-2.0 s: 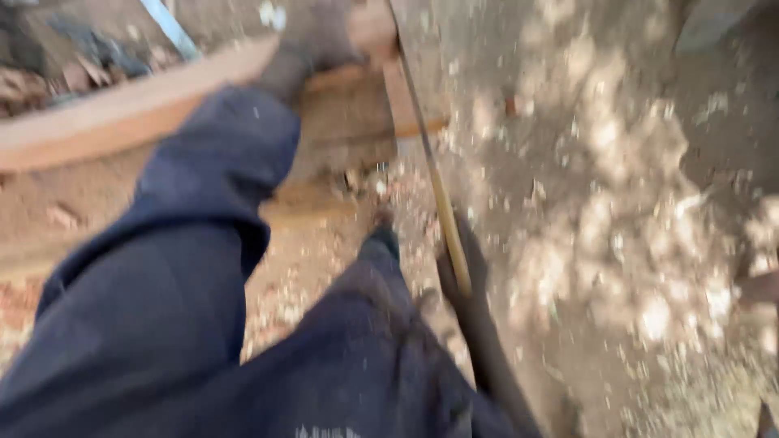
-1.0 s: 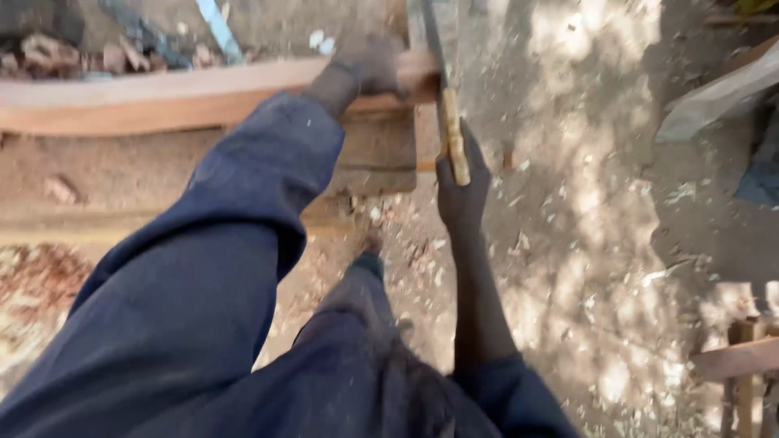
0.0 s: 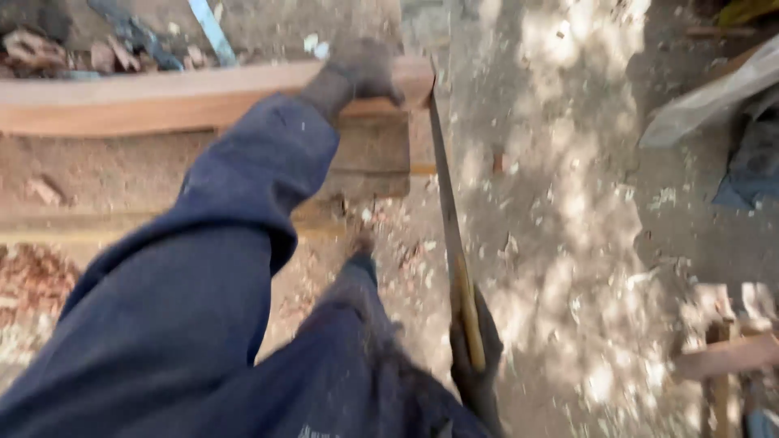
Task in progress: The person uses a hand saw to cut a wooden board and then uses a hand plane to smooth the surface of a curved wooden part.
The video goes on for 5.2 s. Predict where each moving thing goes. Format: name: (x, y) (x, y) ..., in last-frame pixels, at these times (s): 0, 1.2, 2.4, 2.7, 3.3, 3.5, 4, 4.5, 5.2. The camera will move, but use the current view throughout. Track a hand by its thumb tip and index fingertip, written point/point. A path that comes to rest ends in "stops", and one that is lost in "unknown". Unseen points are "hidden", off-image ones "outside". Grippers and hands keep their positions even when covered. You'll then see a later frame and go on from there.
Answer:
hand saw with wooden handle: (450, 219) (450, 217) (451, 97) (449, 143) (442, 132) (444, 132) (440, 119) (436, 153) (469, 250)
long curved wooden board: (140, 103) (133, 105) (114, 101) (102, 128) (104, 120) (107, 126) (97, 140) (121, 162) (127, 150)
left hand: (406, 107)/(392, 68) (408, 106)/(393, 64) (418, 116)/(406, 75) (414, 146)/(406, 112) (370, 120)/(337, 96) (382, 126)/(338, 98) (377, 104)/(331, 104) (366, 179)/(361, 117) (364, 131)/(339, 83)
right hand: (450, 254)/(469, 229) (459, 312)/(477, 288) (454, 194)/(467, 160) (444, 230)/(463, 199) (446, 231)/(463, 200) (449, 227)/(466, 194) (454, 214)/(472, 177) (469, 220)/(478, 191) (506, 317)/(512, 285)

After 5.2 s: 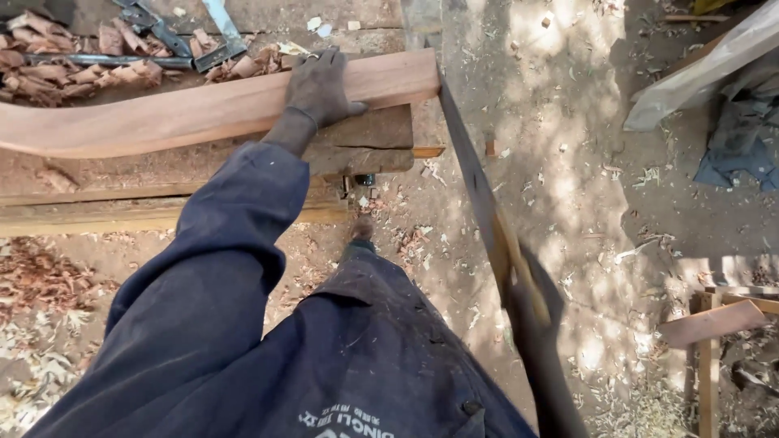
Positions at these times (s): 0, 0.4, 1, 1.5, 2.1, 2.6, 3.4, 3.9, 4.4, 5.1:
hand saw with wooden handle: (480, 201) (451, 81) (453, 105) (458, 130) (474, 33) outside outside stops
long curved wooden board: (140, 124) (145, 126) (135, 126) (138, 112) (132, 125) (94, 135) (93, 123) (87, 126) (69, 130) (69, 130)
left hand: (368, 105)/(343, 59) (373, 106)/(344, 61) (367, 110)/(339, 65) (368, 108)/(338, 63) (359, 109)/(333, 64) (373, 117)/(351, 68) (378, 109)/(351, 63) (238, 29)/(220, 15) outside outside
right hand: (514, 263)/(517, 237) (471, 140)/(475, 115) (466, 180)/(475, 153) (464, 212)/(476, 185) (474, 112)/(492, 83) (328, 31)/outside (414, 49)/(439, 110) (430, 59)/(433, 73) (405, 49)/(422, 57) (169, 14)/outside

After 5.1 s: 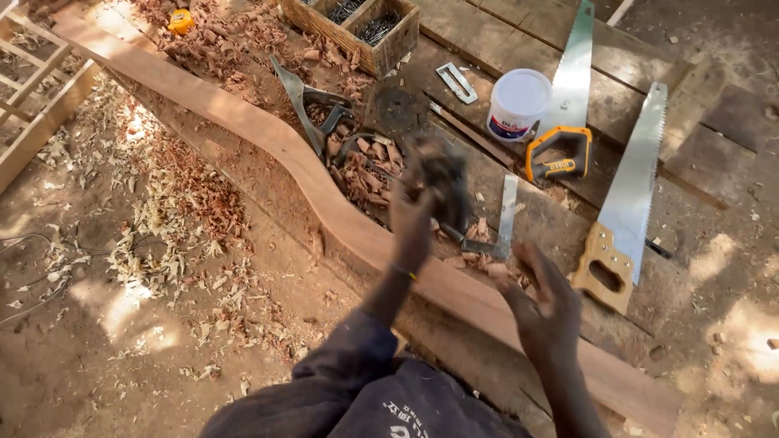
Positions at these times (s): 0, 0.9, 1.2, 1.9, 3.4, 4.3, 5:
black metal hand plane: (436, 183) outside outside outside outside outside outside
left hand: (439, 190)/(422, 169) outside outside outside outside outside outside
right hand: (506, 278)/(527, 243) outside outside outside outside outside outside

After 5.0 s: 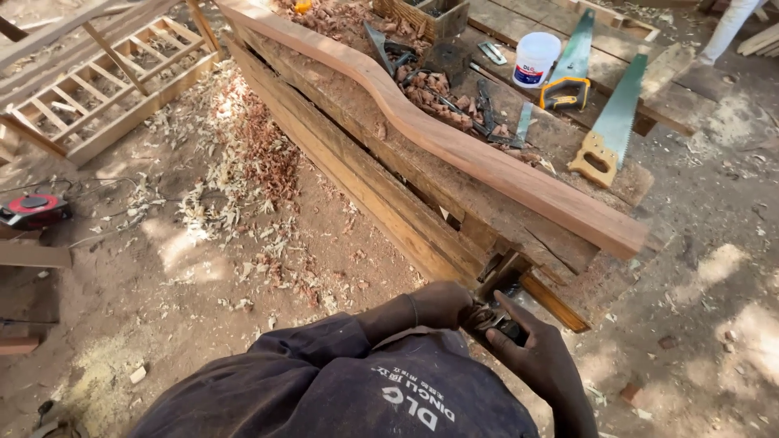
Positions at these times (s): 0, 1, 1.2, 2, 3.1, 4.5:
black metal hand plane: (489, 321) (239, 198) (211, 167) (119, 56) outside outside
left hand: (460, 322)/(458, 321) (247, 213)/(234, 188) (223, 181)/(216, 173) (127, 69)/(123, 77) outside outside
right hand: (483, 330)/(495, 289) (234, 195)/(234, 185) (193, 158)/(194, 156) (103, 44)/(107, 47) outside outside

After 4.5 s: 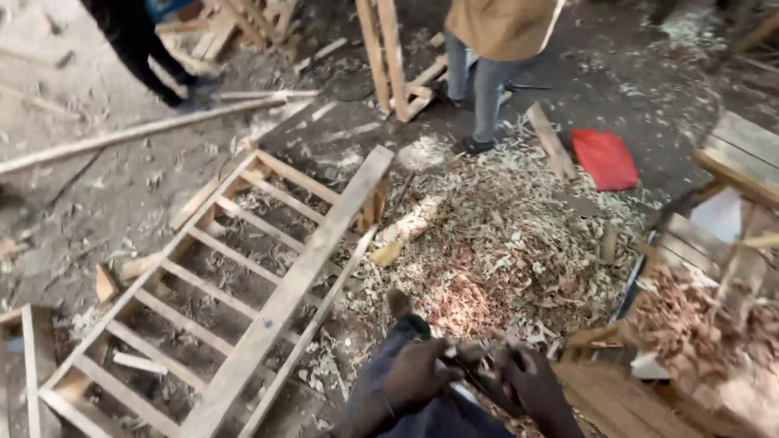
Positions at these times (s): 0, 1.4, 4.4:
black metal hand plane: (477, 367) outside outside
left hand: (461, 372)/(453, 346) outside outside
right hand: (497, 351)/(491, 328) outside outside

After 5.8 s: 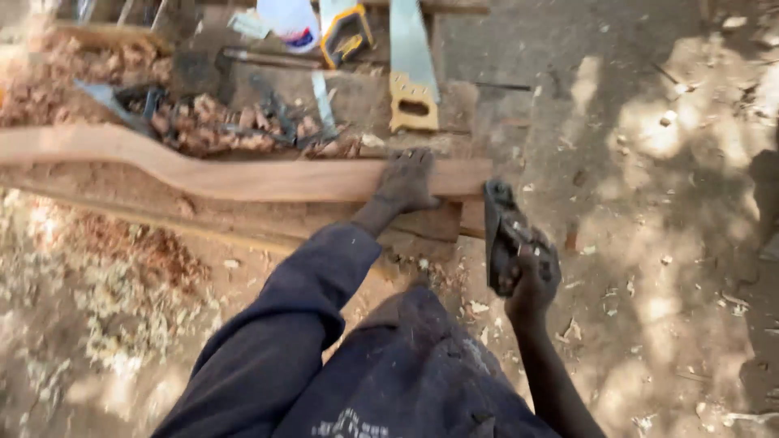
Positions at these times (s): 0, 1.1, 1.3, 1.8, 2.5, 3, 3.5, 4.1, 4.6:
black metal hand plane: (509, 237) (502, 186) (507, 224) (506, 241) (504, 170) (503, 180) (501, 191) (500, 240) (504, 237)
right hand: (529, 241)/(530, 233) (531, 189)/(526, 190) (530, 229)/(528, 217) (528, 241)/(526, 243) (525, 179)/(530, 188) (518, 198)/(519, 188) (517, 219)/(526, 204) (522, 247)/(518, 245) (544, 243)/(534, 262)

